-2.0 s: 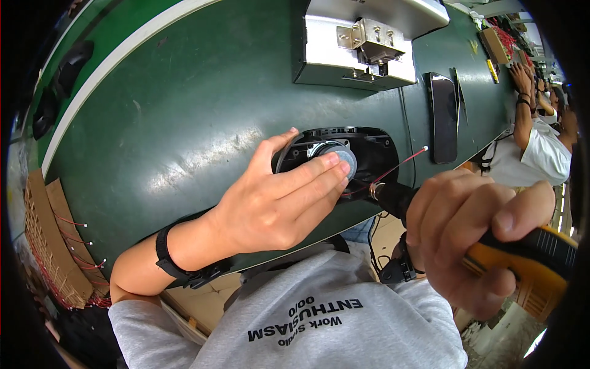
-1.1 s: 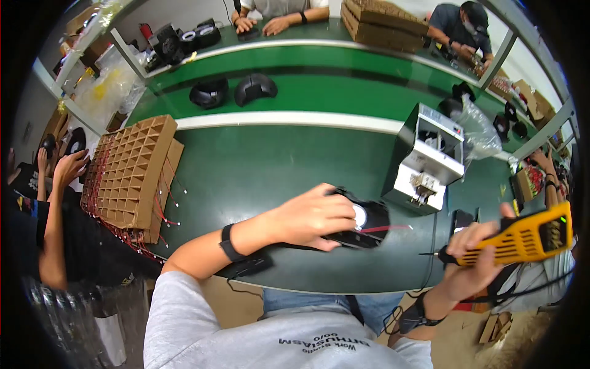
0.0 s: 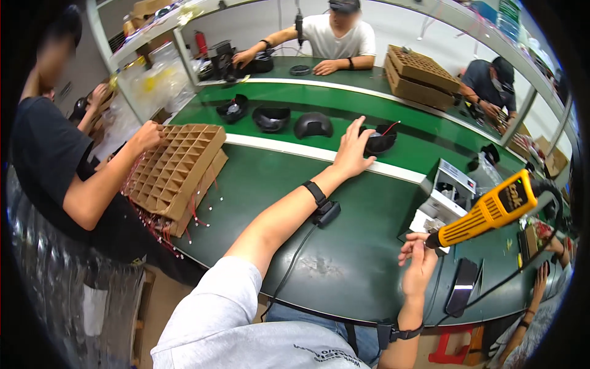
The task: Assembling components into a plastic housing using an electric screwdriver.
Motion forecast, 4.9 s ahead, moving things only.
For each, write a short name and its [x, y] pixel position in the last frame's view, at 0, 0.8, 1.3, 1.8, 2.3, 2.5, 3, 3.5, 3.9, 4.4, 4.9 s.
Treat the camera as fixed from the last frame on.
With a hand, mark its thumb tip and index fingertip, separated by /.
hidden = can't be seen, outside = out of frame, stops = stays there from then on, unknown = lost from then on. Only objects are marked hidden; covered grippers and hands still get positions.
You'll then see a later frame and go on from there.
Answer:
yellow electric screwdriver: [487, 212] [482, 211] [482, 207] [488, 197] [483, 199] [486, 197] [452, 182] [452, 181] [441, 180] [443, 182] [496, 217]
black speaker housing with red wire: [379, 139] [403, 145] stops
left hand: [372, 158]/[373, 132] [356, 153]/[347, 153] [352, 156]/[345, 155] [351, 165]/[353, 162] [353, 167]/[355, 163] [357, 166]/[359, 163] [346, 162]/[349, 158] [343, 161]/[347, 159] [342, 161]/[346, 158] [342, 162]/[344, 159] [355, 168]/[355, 164]
right hand: [419, 239]/[408, 238] [411, 238]/[404, 244] [400, 238]/[396, 243] [402, 240]/[406, 231] [401, 240]/[408, 228] [401, 242]/[411, 229] [392, 239]/[395, 235] [388, 241]/[392, 235] [386, 239]/[392, 230] [390, 239]/[396, 234] [400, 246]/[409, 238]

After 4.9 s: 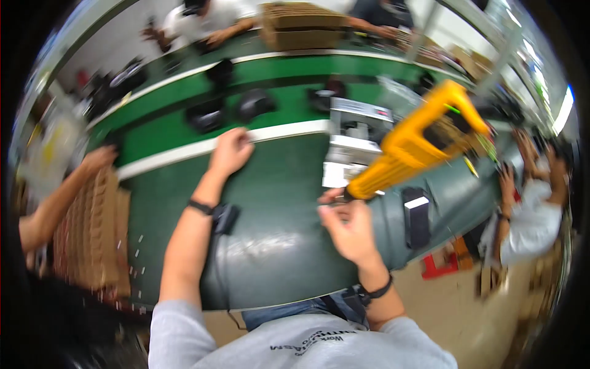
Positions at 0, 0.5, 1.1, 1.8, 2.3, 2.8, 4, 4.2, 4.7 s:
yellow electric screwdriver: [419, 143] [420, 153] [424, 150] [405, 134] [360, 132] [360, 132] hidden hidden hidden
black speaker housing with red wire: hidden [102, 156] [106, 152] [147, 126] [315, 237] [344, 247] [336, 249] stops
left hand: [247, 144]/[246, 140] [249, 142]/[248, 139] [127, 143]/[104, 157] [162, 133]/[149, 127] [291, 259]/[292, 235] [331, 280]/[339, 247] [329, 280]/[330, 234] [327, 275]/[334, 235] [326, 276]/[335, 247]
right hand: [321, 209]/[327, 196] [336, 205]/[338, 201] [335, 201]/[337, 200] [326, 206]/[329, 186] [345, 249]/[347, 239] [346, 253]/[358, 239] [339, 255]/[349, 240] [339, 254]/[349, 239] [344, 253]/[351, 237]

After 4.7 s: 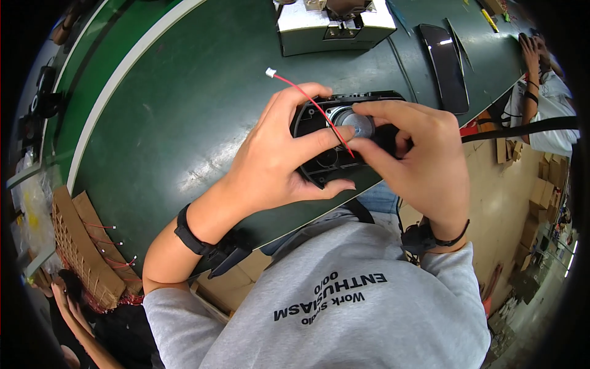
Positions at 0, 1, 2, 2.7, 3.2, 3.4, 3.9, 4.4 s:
yellow electric screwdriver: hidden hidden [506, 90] [439, 95] [430, 89] [427, 84] [415, 86] [393, 68]
black speaker housing with red wire: [348, 137] [364, 135] [370, 131] [370, 131] [369, 130] [369, 130] [367, 129] [363, 128]
left hand: [341, 181]/[346, 134] [347, 165]/[357, 149] [357, 165]/[363, 144] [359, 168]/[364, 148] [356, 168]/[364, 148] [357, 168]/[364, 148] [357, 170]/[364, 146] [354, 174]/[359, 146]

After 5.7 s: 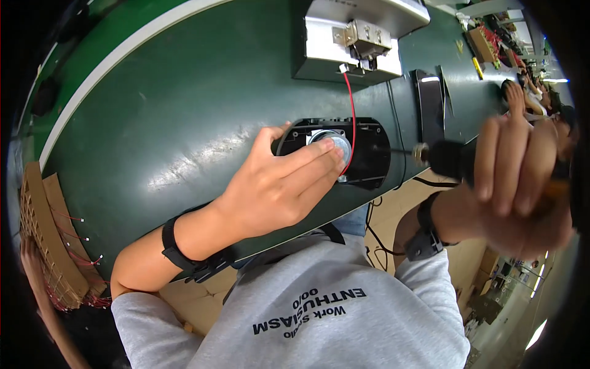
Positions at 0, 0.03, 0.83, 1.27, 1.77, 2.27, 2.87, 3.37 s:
yellow electric screwdriver: [516, 175] [514, 184] [483, 208] [472, 226] [481, 197] [506, 94] [486, 50] outside
black speaker housing with red wire: [334, 153] [334, 153] [332, 151] [332, 151] [329, 147] [185, 70] outside outside
left hand: [313, 187]/[334, 165] [312, 189]/[333, 165] [313, 187]/[332, 167] [316, 183]/[333, 165] [313, 181]/[331, 161] [194, 110]/[184, 71] [137, 4]/outside unknown

